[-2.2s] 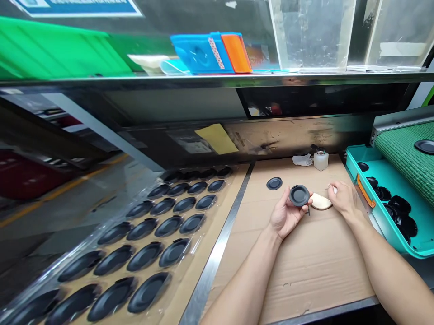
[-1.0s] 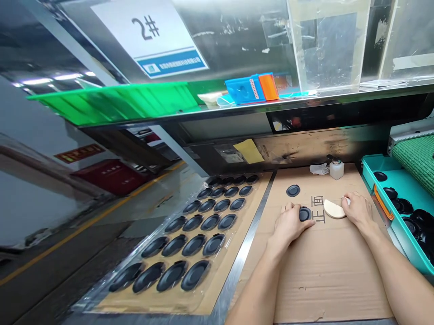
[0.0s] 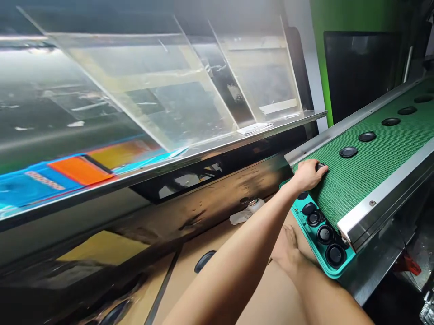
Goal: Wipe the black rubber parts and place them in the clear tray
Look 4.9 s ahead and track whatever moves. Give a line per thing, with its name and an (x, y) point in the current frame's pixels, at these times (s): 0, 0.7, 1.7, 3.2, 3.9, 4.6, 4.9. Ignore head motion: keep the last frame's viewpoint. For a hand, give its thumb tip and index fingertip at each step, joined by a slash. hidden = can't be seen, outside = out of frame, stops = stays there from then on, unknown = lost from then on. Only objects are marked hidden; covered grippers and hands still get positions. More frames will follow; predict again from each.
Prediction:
black round rubber part: (319, 167) (207, 279) (228, 274) (226, 277) (228, 274) (206, 279) (215, 280)
cream half-round wiping sponge: (252, 258) (246, 256) (240, 249) (231, 263) (235, 265) (237, 279) (245, 283)
left hand: (330, 162)/(323, 163) (197, 273)/(216, 262) (220, 265)/(226, 254) (224, 264)/(231, 257) (224, 266)/(227, 260) (192, 276)/(205, 262) (209, 270)/(224, 260)
right hand: (271, 238)/(272, 236) (250, 267)/(247, 258) (241, 259)/(243, 251) (237, 260)/(245, 250) (241, 258)/(247, 245) (239, 258)/(253, 259) (268, 237)/(271, 237)

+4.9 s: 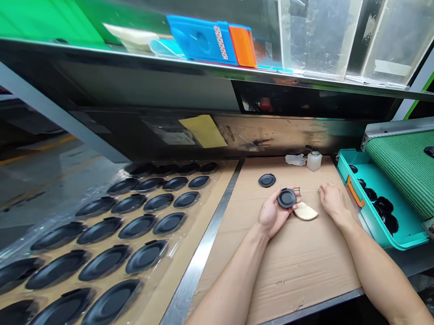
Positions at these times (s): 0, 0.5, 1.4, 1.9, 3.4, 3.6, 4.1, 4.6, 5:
black round rubber part: (287, 198) (295, 210) (300, 211) (299, 211) (285, 199) (288, 198) (292, 194) (277, 194) (276, 190)
cream half-round wiping sponge: (305, 212) hidden hidden hidden (288, 202) (292, 202) (288, 201) (299, 202) (297, 199)
left hand: (282, 189)/(293, 187) (291, 191)/(301, 210) (299, 193)/(302, 218) (296, 194)/(304, 214) (281, 191)/(290, 188) (283, 191)/(292, 188) (284, 190)/(294, 189) (271, 190)/(279, 185) (265, 184)/(282, 182)
right hand: (321, 190)/(320, 192) (299, 202)/(294, 204) (302, 203)/(303, 207) (302, 203)/(302, 207) (291, 209)/(287, 200) (291, 212)/(289, 208) (288, 211)/(284, 205) (298, 206)/(297, 204) (297, 207)/(296, 204)

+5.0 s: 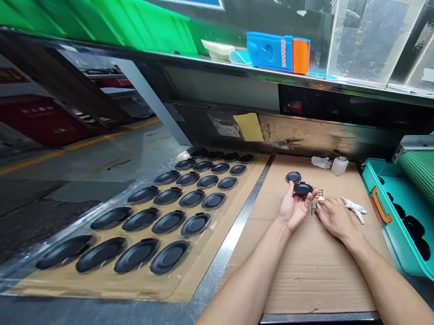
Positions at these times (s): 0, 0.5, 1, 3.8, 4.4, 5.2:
black round rubber part: (302, 189) (308, 190) (311, 194) hidden (280, 214) (280, 214)
left hand: (293, 182)/(309, 183) (306, 181)/(311, 185) (322, 200)/(302, 175) (317, 195)/(317, 190) (311, 192)/(317, 190) (309, 192)/(318, 191)
right hand: (319, 209)/(318, 206) (319, 209)/(318, 205) (319, 210)/(319, 206) (319, 211)/(319, 208) (321, 202)/(322, 191) (313, 204)/(310, 196)

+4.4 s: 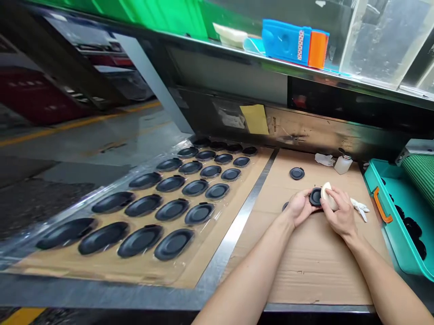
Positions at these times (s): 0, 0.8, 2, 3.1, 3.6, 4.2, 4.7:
black round rubber part: (316, 197) (313, 194) (315, 194) (317, 193) (310, 192) (311, 200) (320, 211)
cream half-round wiping sponge: (328, 194) (318, 192) (320, 201) (322, 194) (326, 201) (329, 204) (325, 198)
left hand: (314, 189)/(321, 188) (312, 188)/(321, 188) (312, 183)/(322, 186) (314, 189)/(322, 184) (303, 179)/(312, 181) (301, 183)/(322, 197) (320, 189)/(328, 211)
right hand: (325, 199)/(326, 189) (316, 201)/(313, 193) (318, 209)/(315, 192) (315, 202)/(325, 190) (331, 194)/(334, 189) (333, 195)/(329, 195) (326, 204)/(326, 209)

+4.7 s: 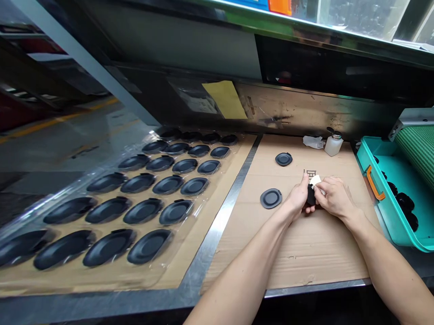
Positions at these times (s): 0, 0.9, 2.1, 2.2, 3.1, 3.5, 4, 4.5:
black round rubber part: (311, 195) (313, 201) (300, 187) (299, 187) (299, 176) (303, 181) (306, 183) (316, 202)
cream half-round wiping sponge: (315, 181) (316, 181) (319, 188) (319, 188) (316, 185) (321, 184) (323, 183) (327, 180)
left hand: (309, 173)/(320, 195) (319, 180)/(322, 204) (298, 178)/(316, 182) (298, 178)/(315, 182) (315, 178)/(298, 164) (319, 185)/(302, 169) (317, 180)/(310, 183) (326, 210)/(324, 189)
right hand: (316, 188)/(317, 193) (320, 195)/(322, 204) (334, 177)/(332, 184) (335, 178)/(333, 184) (313, 190)/(315, 181) (317, 188)/(317, 181) (321, 186)/(322, 180) (323, 185)/(326, 179)

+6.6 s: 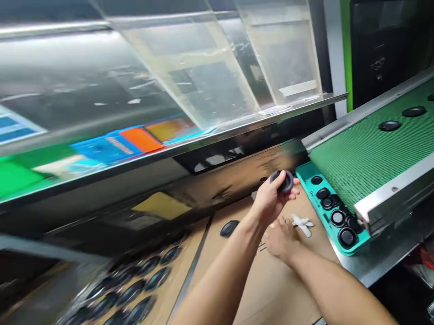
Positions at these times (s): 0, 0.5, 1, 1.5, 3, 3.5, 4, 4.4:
black round rubber part: (281, 181) (256, 233) (254, 231) (259, 234) hidden hidden hidden hidden
black round rubber part: (389, 125) (389, 125) (389, 125) (389, 125) (389, 125) (389, 125) (338, 157) (288, 188)
left hand: (286, 169)/(292, 175) (236, 231)/(253, 225) (227, 230)/(248, 222) (263, 237)/(230, 224) unknown

